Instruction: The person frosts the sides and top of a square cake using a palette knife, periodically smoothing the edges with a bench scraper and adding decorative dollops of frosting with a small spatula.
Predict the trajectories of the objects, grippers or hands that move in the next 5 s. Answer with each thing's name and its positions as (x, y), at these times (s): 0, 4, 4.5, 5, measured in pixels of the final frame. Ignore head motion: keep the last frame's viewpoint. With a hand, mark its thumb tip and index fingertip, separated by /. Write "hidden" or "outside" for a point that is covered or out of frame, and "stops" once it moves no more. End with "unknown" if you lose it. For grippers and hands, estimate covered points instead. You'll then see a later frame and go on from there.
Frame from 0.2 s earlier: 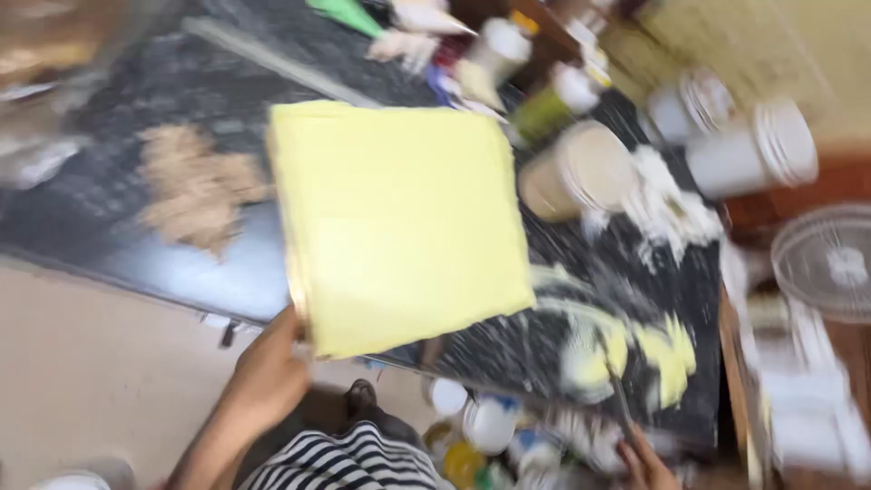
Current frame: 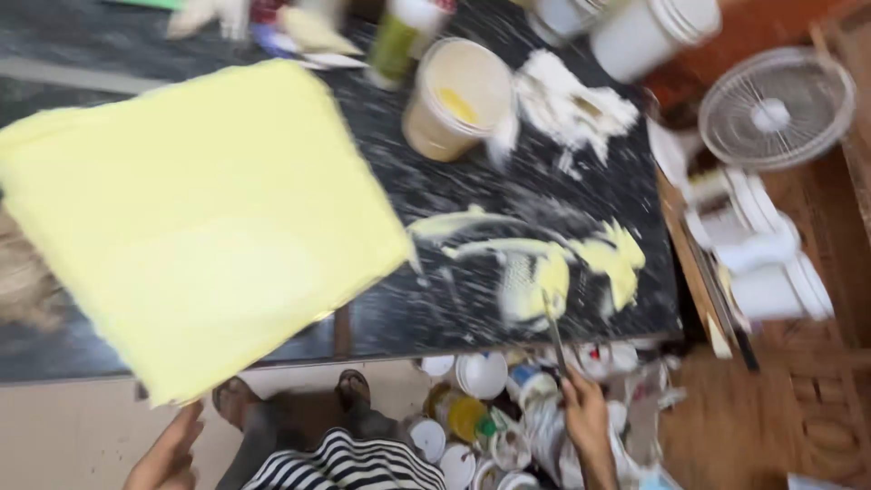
square yellow frosted cake on gold board: (204, 225) (157, 284) (176, 294) (309, 241)
blue-handled palette knife: (555, 338) hidden hidden (575, 286)
left hand: (182, 443)/(189, 399) outside outside (152, 407)/(161, 350)

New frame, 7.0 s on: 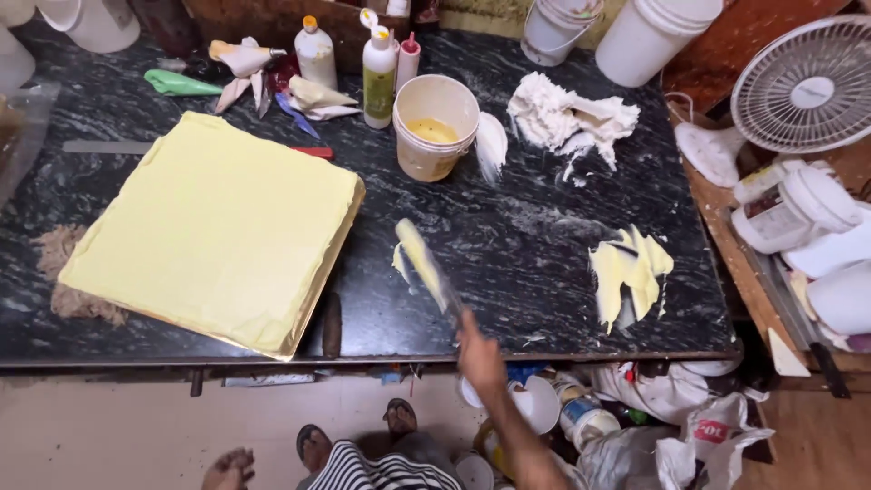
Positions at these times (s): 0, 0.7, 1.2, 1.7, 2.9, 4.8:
blue-handled palette knife: (435, 283) (417, 318) (449, 286) (491, 244) (520, 306) (520, 306)
brown fibrous wiping rag: (71, 279) (71, 279) (71, 279) (44, 255) hidden (435, 456)
left hand: (243, 448)/(245, 443) (237, 456)/(235, 452) (204, 417)/(192, 404) (38, 268)/(5, 236) unknown
right hand: (463, 334)/(467, 307) (446, 376)/(453, 351) unknown

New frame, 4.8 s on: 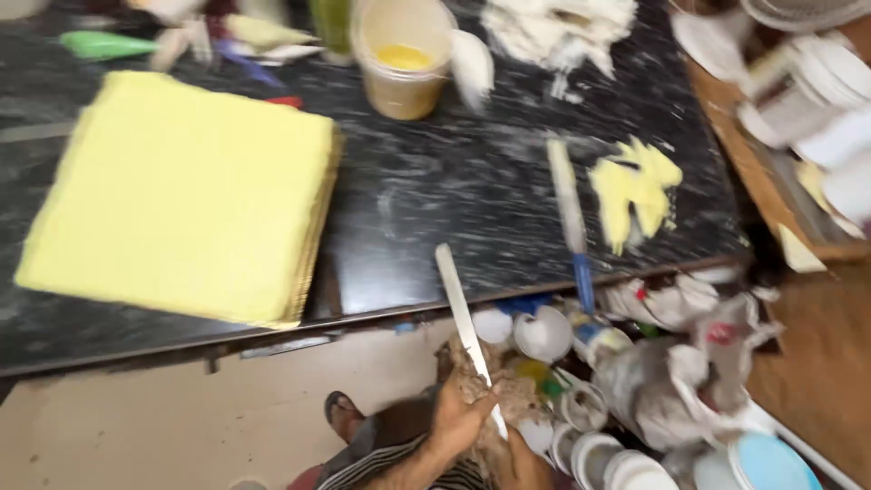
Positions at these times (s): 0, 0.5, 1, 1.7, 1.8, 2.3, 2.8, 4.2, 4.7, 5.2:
square yellow frosted cake on gold board: (184, 200) (184, 200) (184, 200) (187, 226) (187, 228) (179, 224) (190, 224) (189, 230) (178, 231) (192, 222)
long black-handled knife: hidden hidden (483, 230) (389, 223) (382, 226) (252, 331) (383, 222) (356, 209) (284, 239) (284, 250)
brown fibrous wiping rag: (493, 395) (164, 438) outside stops
left hand: (496, 389)/(485, 363) (153, 417)/(161, 406) outside/(28, 343) (86, 360)/(168, 311) (83, 363)/(168, 311) (77, 374)/(167, 315) (58, 395)/(172, 323) (11, 408)/(139, 322) (6, 407)/(131, 320) (119, 377)/(220, 319)

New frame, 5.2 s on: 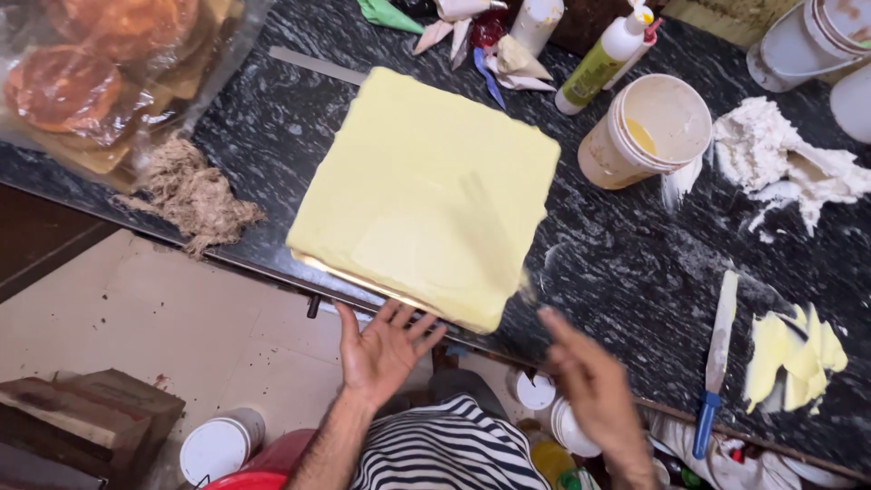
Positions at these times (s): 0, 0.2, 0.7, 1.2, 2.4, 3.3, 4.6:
square yellow frosted cake on gold board: (426, 197) (430, 203) (430, 206) (435, 202) (438, 220) (436, 215) (434, 210)
long black-handled knife: (514, 265) (587, 263) (552, 248) (410, 334) (639, 278) (546, 218) (578, 271)
left hand: (328, 303)/(403, 288) (296, 296)/(379, 276) (266, 288)/(357, 262) (275, 286)/(365, 258) (314, 283)/(346, 257) (302, 279)/(344, 252) (289, 274)/(348, 246)
right hand: (546, 358)/(531, 322) (608, 344)/(612, 307) (576, 325)/(575, 290) (483, 393)/(465, 348) (625, 359)/(642, 316) (582, 296)/(577, 259) (600, 351)/(602, 315)

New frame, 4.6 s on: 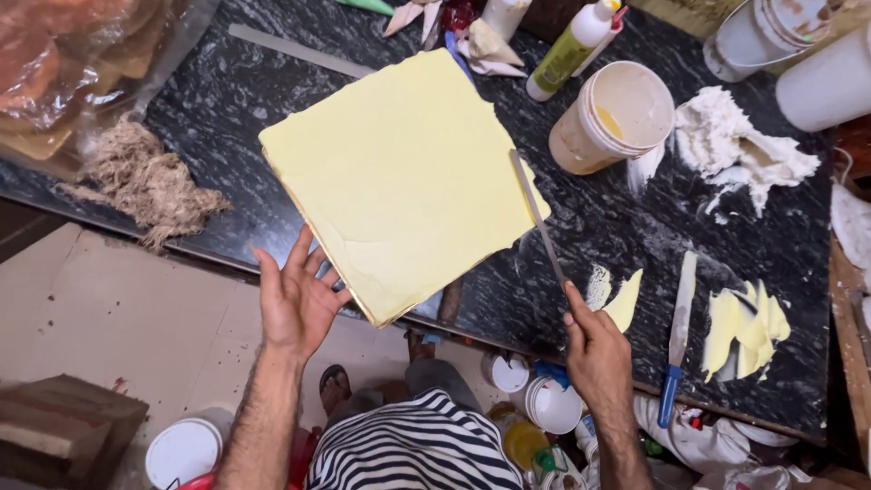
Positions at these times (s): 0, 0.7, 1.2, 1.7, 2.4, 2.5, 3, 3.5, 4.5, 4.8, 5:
long black-handled knife: (547, 242) (458, 262) (558, 248) (480, 249) (602, 288) (587, 312) (619, 288) (626, 261) (538, 188) (525, 181) (518, 187)
left hand: (253, 252)/(316, 224) (275, 280)/(342, 248) (230, 264)/(327, 242) (236, 281)/(333, 251) (296, 288)/(374, 272) (305, 289)/(384, 279) (224, 245)/(302, 219) (291, 292)/(340, 262) (203, 239)/(296, 211) (227, 245)/(304, 217) (232, 246)/(307, 216)
right hand: (569, 319)/(570, 285) (500, 356)/(489, 316) (577, 327)/(583, 293) (518, 327)/(511, 289) (590, 362)/(602, 331) (576, 375)/(585, 339) (583, 345)/(601, 308) (601, 328)/(604, 302) (562, 273)/(565, 236) (556, 266)/(556, 233) (552, 268)/(549, 235)

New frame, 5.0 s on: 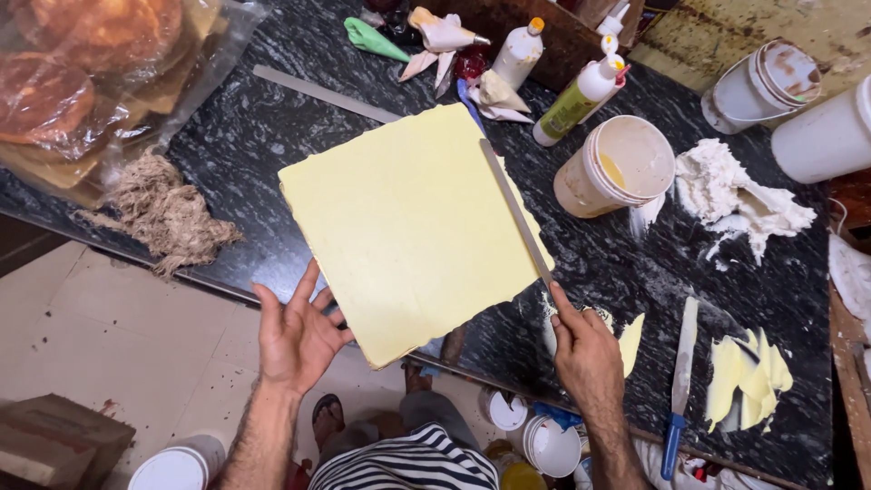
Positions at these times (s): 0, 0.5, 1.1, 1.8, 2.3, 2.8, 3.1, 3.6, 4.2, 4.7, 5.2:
square yellow frosted cake on gold board: (415, 231) (414, 233) (419, 228) (411, 226) (407, 225) (411, 217) (410, 216) (405, 221) (409, 212) (405, 212) (427, 217)
long black-handled knife: (527, 238) (454, 254) (361, 323) (574, 313) (547, 273) (470, 287) (408, 318) (554, 294) (473, 326) (418, 377) (533, 361)
left hand: (253, 288)/(323, 257) (258, 293)/(325, 260) (258, 291)/(333, 257) (270, 290)/(322, 262) (262, 285)/(320, 256) (264, 282)/(318, 255) (261, 280)/(318, 253) (247, 292)/(318, 256) (252, 285)/(320, 248) (247, 295)/(322, 255) (336, 321)/(408, 311)
right hand: (557, 319)/(555, 287) (499, 339)/(489, 299) (453, 409)/(437, 364) (557, 401)/(570, 366) (566, 361)/(569, 326) (514, 378)/(509, 340) (472, 404)/(457, 359) (566, 393)/(571, 355) (518, 421)/(513, 377) (489, 466)/(476, 425) (529, 437)/(537, 395)

